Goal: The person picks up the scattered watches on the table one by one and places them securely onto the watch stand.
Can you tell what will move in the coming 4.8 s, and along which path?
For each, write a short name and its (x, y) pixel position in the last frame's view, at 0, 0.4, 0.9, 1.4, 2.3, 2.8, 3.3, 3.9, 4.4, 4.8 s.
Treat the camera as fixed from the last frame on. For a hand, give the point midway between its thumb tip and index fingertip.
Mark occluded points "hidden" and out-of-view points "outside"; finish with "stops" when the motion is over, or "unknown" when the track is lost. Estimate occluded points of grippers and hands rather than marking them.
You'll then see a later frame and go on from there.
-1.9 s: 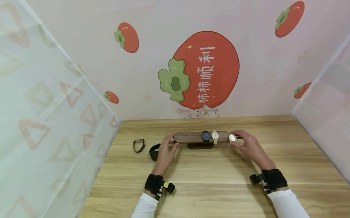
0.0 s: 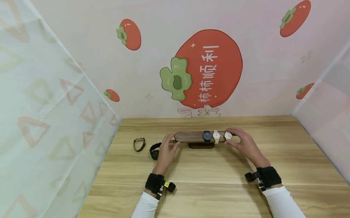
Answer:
left hand: (176, 138) (176, 138) (176, 138) (176, 138) (176, 138) (176, 138) (176, 138) (172, 139) (171, 144) (167, 147)
right hand: (224, 137) (223, 137) (223, 137) (222, 137) (221, 136) (220, 136) (220, 137) (219, 136) (212, 142) (199, 152)

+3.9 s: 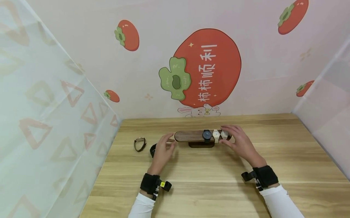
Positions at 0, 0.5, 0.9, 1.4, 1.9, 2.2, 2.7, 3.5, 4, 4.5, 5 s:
chunky black sports watch: (154, 150) (154, 150) (161, 151) (159, 151) (158, 152) (158, 152) (158, 152) (164, 154) (169, 154) (172, 155) (175, 154)
left hand: (172, 139) (171, 144) (167, 147) (159, 151) (153, 153) (149, 152) (151, 153) (157, 155) (161, 156) (165, 157) (168, 157)
right hand: (219, 135) (211, 141) (198, 151) (182, 160) (172, 161) (169, 160) (165, 156) (165, 155) (170, 155) (173, 154) (175, 153)

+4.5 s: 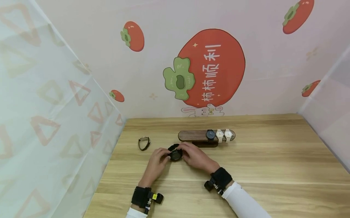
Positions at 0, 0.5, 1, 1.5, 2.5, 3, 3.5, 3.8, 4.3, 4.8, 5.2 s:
chunky black sports watch: (176, 154) (178, 153) (180, 153) (181, 153) (187, 151) (189, 150) (191, 150) stops
left hand: (168, 156) (171, 156) (173, 157) (174, 157) (180, 154) (185, 152) (189, 151) stops
right hand: (177, 153) (178, 152) (181, 151) (182, 152) (191, 153) (191, 151) (191, 150) (191, 152) (192, 153) (193, 152) (208, 142)

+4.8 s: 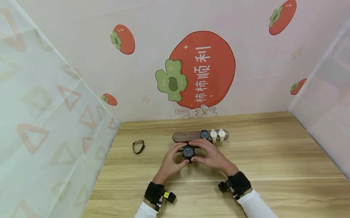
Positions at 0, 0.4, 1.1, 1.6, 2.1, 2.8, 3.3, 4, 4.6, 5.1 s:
chunky black sports watch: (188, 153) (187, 153) (184, 153) (179, 150) (170, 145) (173, 139) (178, 137) (180, 137) (186, 136) (190, 136)
left hand: (186, 153) (185, 153) (181, 153) (176, 150) (167, 145) (170, 139) (175, 138) (177, 137) (182, 137) (186, 137)
right hand: (188, 153) (203, 142) (223, 134) stops

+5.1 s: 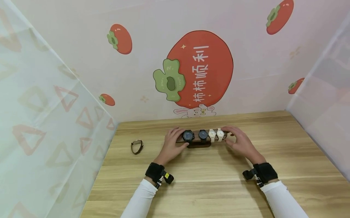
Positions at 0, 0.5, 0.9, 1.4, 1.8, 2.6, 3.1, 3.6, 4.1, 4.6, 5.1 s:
left hand: (185, 137) (188, 137) (189, 137) (189, 137) (186, 138) (169, 143) (162, 144) (154, 145) (146, 144) (137, 143) (131, 142)
right hand: (222, 135) (221, 135) (221, 135) (221, 135) (221, 134) (202, 147) (187, 153) (177, 153) (172, 152) (169, 152) (168, 152)

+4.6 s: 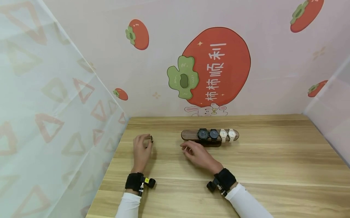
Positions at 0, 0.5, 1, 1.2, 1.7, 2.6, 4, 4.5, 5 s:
small watch with thin brown strap: (149, 140) (147, 141) (150, 143) (152, 144) (158, 147) (178, 151) (185, 153) stops
left hand: (148, 139) (141, 137) (144, 141) (145, 142) (151, 144) (170, 148) (179, 149) (180, 148) (182, 148)
right hand: (179, 150) (178, 150) (177, 151) (177, 151) (178, 151) (179, 149) (186, 150) stops

